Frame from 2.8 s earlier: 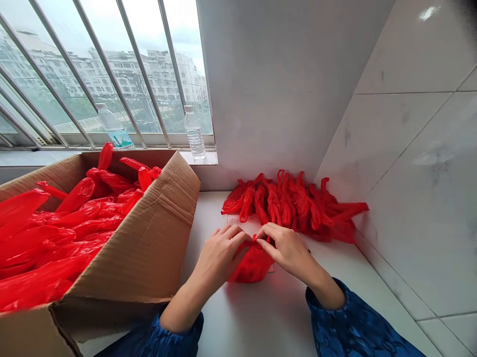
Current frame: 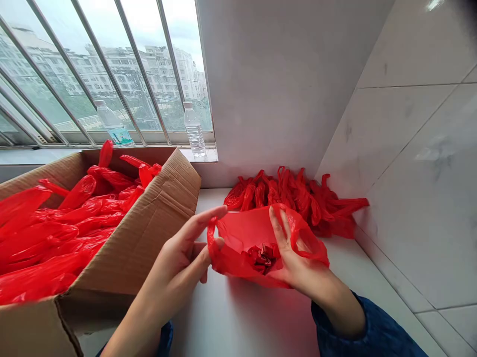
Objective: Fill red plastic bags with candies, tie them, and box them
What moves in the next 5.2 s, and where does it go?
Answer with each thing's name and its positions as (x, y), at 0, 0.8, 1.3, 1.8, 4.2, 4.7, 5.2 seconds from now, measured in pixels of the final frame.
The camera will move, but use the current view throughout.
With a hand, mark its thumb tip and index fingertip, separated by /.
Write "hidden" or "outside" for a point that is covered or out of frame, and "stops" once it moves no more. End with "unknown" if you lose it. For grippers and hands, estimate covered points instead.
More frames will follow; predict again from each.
red plastic bag with candies: (257, 248) (250, 262) (255, 258) (264, 257) (260, 259) stops
dark red snack packet with gold print: (259, 258) (256, 249) (254, 241) (253, 251) hidden (239, 246) (239, 246)
left hand: (221, 242)/(226, 215) (221, 273)/(237, 235) (213, 248)/(231, 238) (241, 236)/(234, 245) (244, 252)/(245, 227) stops

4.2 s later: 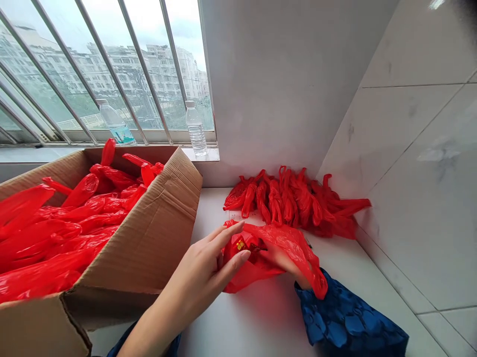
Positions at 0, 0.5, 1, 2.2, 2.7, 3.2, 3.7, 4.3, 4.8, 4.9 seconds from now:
small pink and white wrapped candy: hidden hidden hidden hidden hidden hidden (255, 237) (253, 242) (258, 249) (269, 248)
left hand: (247, 251)/(247, 226) (247, 250)/(247, 226) (245, 250)/(244, 225) (242, 239)/(244, 245) (248, 253)/(258, 239) (245, 248)/(252, 234) (244, 243)/(239, 257) (239, 238)/(231, 254) (240, 239)/(237, 251) (240, 241)/(240, 247)

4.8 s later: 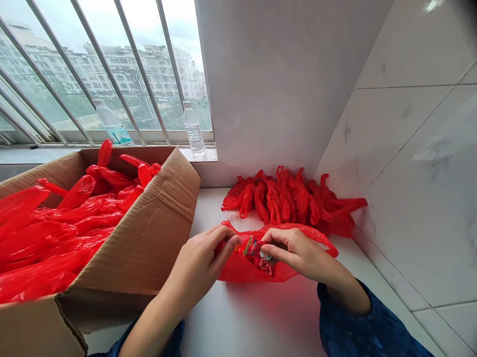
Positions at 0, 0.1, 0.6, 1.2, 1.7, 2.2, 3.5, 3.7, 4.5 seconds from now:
red plastic bag with candies: (261, 258) (259, 258) (260, 259) (266, 256) (260, 292) (266, 302) (253, 293) (251, 294) (257, 257)
small pink and white wrapped candy: (256, 249) (266, 248) hidden hidden hidden hidden hidden hidden hidden
left hand: (237, 239)/(234, 251) (237, 240)/(237, 247) (241, 252)/(241, 247) (223, 250)/(227, 228) (207, 243)/(206, 242) (265, 278)/(253, 232) (258, 248)/(258, 247) (255, 248)/(249, 238) (216, 212)/(210, 216)
right hand: (262, 247)/(265, 257) (269, 246)/(274, 257) (292, 234)/(284, 228) (320, 250)/(325, 250) (308, 245)/(299, 226) (270, 245)/(252, 244) (274, 255)/(261, 258) (274, 261)/(262, 263) (349, 279)/(367, 296)

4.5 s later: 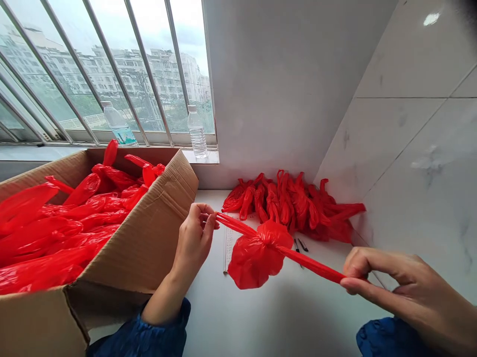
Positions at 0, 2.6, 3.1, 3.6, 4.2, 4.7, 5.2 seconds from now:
red plastic bag with candies: (256, 258) hidden hidden (101, 181) stops
red plastic bag with candies: hidden hidden hidden hidden (304, 206) (307, 201) (248, 269)
right hand: (344, 280)/(361, 298) (283, 283)/(270, 258) (284, 273)/(273, 249) (280, 268)/(275, 250) (297, 195)/(298, 192) (315, 187)/(311, 185) (273, 251)/(265, 252)

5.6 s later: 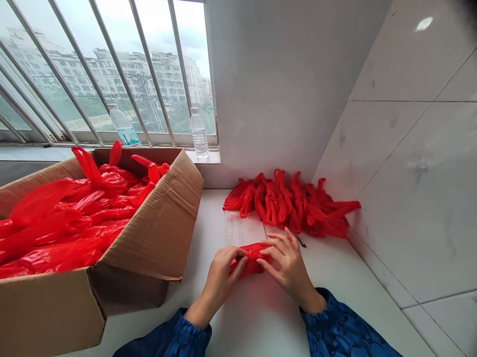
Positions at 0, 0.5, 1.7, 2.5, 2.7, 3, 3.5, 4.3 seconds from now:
red plastic bag with candies: (252, 258) (245, 258) (266, 261) (258, 280) (258, 279) (264, 279) (248, 288) (251, 285)
left hand: (244, 256)/(244, 263) (223, 242)/(224, 247) (253, 266)/(249, 250) (207, 314)/(211, 332) (202, 312)/(214, 328) (210, 287)/(221, 302) (274, 285)/(267, 299) (250, 255)/(251, 252)
right hand: (261, 258)/(261, 256) (283, 246)/(285, 250) (283, 252)/(287, 247) (329, 272)/(325, 268) (333, 277)/(326, 275) (336, 275)/(328, 281) (266, 275)/(254, 267) (266, 278)/(254, 274)

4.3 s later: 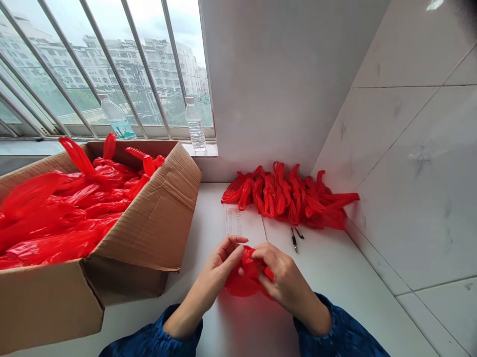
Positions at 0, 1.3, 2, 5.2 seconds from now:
red plastic bag with candies: (247, 276) (242, 267) (251, 280) hidden
left hand: (246, 247)/(248, 244) (227, 244)/(230, 243) (240, 277)/(233, 244) unknown
right hand: (263, 269)/(251, 265) (275, 283)/(282, 289) (264, 274)/(269, 281) (271, 271)/(269, 283)

